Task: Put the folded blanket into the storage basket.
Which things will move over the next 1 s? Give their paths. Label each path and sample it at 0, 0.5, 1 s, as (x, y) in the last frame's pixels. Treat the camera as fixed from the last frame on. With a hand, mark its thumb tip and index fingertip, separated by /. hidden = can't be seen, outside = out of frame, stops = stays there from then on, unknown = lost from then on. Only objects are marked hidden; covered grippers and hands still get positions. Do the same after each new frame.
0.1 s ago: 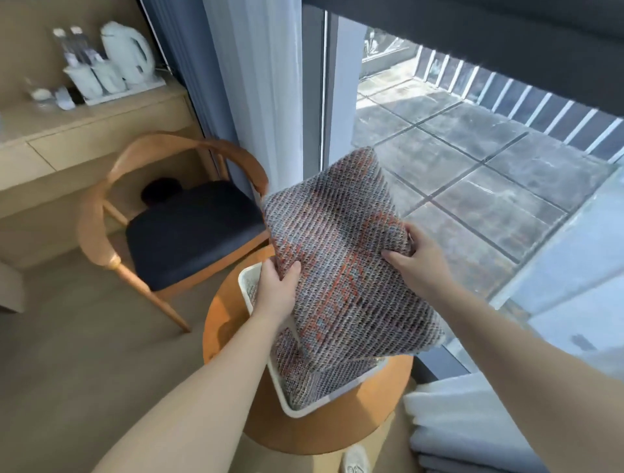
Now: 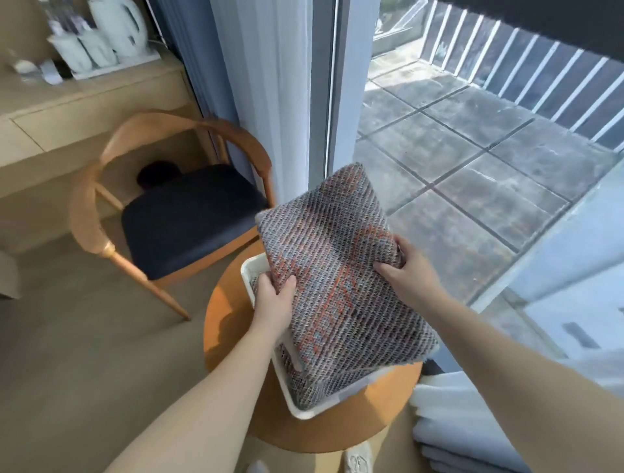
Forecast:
folded grey and orange knitted blanket: (341, 273) (314, 319) (317, 328)
left hand: (294, 276)/(287, 271) (271, 308)/(264, 308) (292, 282)/(278, 261)
right hand: (372, 265)/(376, 238) (342, 292)/(350, 273) (309, 272)/(312, 248)

